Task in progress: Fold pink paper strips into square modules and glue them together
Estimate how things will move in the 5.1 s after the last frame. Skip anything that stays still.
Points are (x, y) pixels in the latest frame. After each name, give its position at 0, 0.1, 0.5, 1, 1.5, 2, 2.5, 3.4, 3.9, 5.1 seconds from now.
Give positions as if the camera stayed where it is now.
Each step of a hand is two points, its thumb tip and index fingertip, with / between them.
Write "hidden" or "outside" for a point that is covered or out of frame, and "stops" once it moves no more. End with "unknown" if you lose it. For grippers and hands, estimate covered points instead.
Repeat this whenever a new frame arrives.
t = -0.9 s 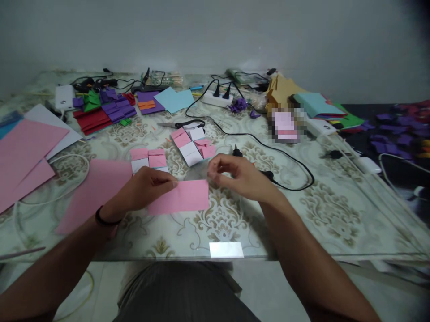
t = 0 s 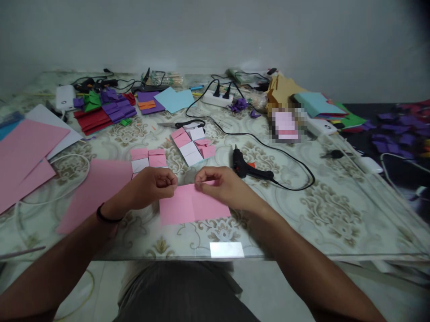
pink paper strip: (193, 203) (198, 199) (190, 202) (181, 198) (182, 192) (182, 195) (184, 196) (183, 189) (184, 193) (183, 182)
left hand: (174, 191)/(172, 192) (171, 187)/(169, 188) (183, 189)/(181, 188) (180, 185)/(174, 192) (178, 180)/(181, 175) (177, 185)/(184, 183) (176, 190)/(185, 182) (188, 192)/(182, 193) (184, 183)/(178, 167) (179, 170)/(176, 180)
right hand: (196, 186)/(199, 188) (201, 183)/(204, 185) (197, 191)/(199, 190) (206, 177)/(210, 178) (208, 170)/(199, 171) (206, 172)/(198, 171) (199, 209)/(189, 196) (186, 183)/(188, 173) (183, 182)/(192, 185) (184, 184)/(180, 166)

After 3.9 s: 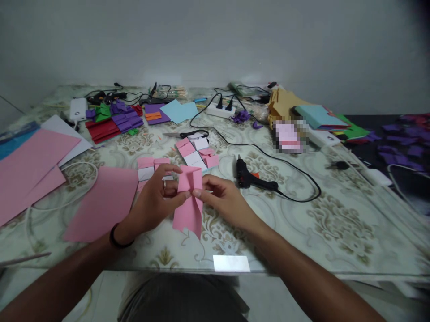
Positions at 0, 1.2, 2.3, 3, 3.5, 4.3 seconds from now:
pink paper strip: (189, 202) (188, 191) (192, 218) (187, 209) (187, 204) (180, 186)
left hand: (190, 192)/(183, 176) (185, 180)/(182, 189) (193, 198)/(188, 211) (186, 188)/(177, 202) (188, 192)/(171, 205) (187, 191)/(167, 202)
right hand: (189, 192)/(197, 195) (189, 193)/(186, 175) (190, 191)/(194, 197) (187, 197)/(194, 203) (187, 196)/(193, 201) (187, 196)/(195, 204)

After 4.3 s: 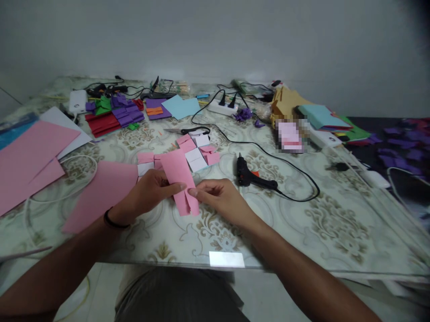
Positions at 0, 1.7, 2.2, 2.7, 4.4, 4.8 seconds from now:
pink paper strip: (180, 182) (176, 174) (187, 191) (188, 201) (191, 195) (185, 186)
left hand: (187, 186)/(167, 197) (182, 175)/(174, 187) unknown

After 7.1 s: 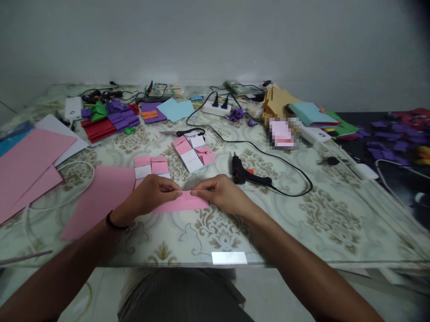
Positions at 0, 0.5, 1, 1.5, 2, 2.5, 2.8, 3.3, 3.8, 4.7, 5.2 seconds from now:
pink paper strip: (181, 201) (184, 203) (180, 185) (185, 194) (189, 182) (188, 184) (187, 184) (181, 178) (185, 181) (187, 207) (186, 195)
left hand: (182, 193)/(181, 197) (183, 195)/(183, 200) (178, 178)/(175, 184) (188, 194)/(182, 207) (182, 189)/(185, 181) (188, 196)/(187, 189) (186, 194)/(182, 202) (183, 188)/(175, 199) (180, 184)/(174, 193) (186, 198)/(178, 206) (185, 195)/(181, 200)
right hand: (190, 193)/(192, 200) (191, 197)/(192, 197) (198, 183)/(200, 184) (193, 184)/(198, 188) (206, 176)/(201, 175) (194, 185)/(192, 168) (184, 191)/(193, 196) (216, 161)/(215, 164) (198, 184)/(205, 188) (184, 192)/(192, 196) (195, 192)/(193, 193)

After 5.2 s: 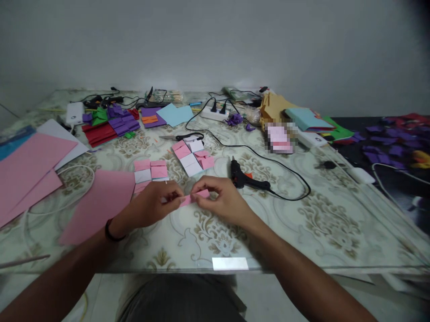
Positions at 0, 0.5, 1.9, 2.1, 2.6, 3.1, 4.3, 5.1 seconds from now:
pink paper strip: (185, 199) (184, 209) (186, 198) (183, 199) (184, 197) (187, 212) (187, 210) (179, 201)
left hand: (184, 199)/(180, 205) (177, 207)/(173, 215) (187, 193)/(184, 192) (188, 191)/(187, 196) (188, 195)/(184, 197) (188, 198)/(186, 203) (182, 192)/(181, 186) (185, 195)/(180, 199)
right hand: (194, 196)/(192, 198) (200, 209)/(196, 211) (199, 176)/(201, 179) (199, 179)/(199, 181) (184, 193)/(186, 189) (184, 194)/(188, 192) (191, 194)/(182, 183) (188, 190)/(194, 193)

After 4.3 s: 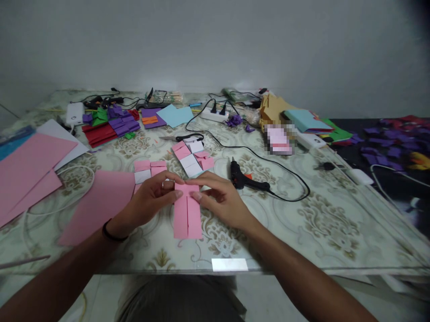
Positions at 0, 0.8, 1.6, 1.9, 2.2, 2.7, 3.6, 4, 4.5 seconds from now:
pink paper strip: (187, 210) (180, 201) (179, 208) (178, 208) (177, 208) (176, 205) (178, 216) (182, 222) (180, 217)
left hand: (183, 192)/(182, 186) (185, 196)/(180, 199) (186, 199)/(182, 207) (184, 197)/(174, 209) (183, 195)/(165, 203) (183, 194)/(159, 197) (186, 206)/(165, 206) (187, 204)/(168, 210) (185, 196)/(165, 205)
right hand: (191, 194)/(183, 183) (188, 191)/(194, 193) (186, 192)/(194, 199) (184, 193)/(189, 199) (183, 195)/(191, 203) (185, 192)/(191, 201) (186, 195)/(186, 200) (186, 196)/(188, 198) (188, 197)/(190, 198)

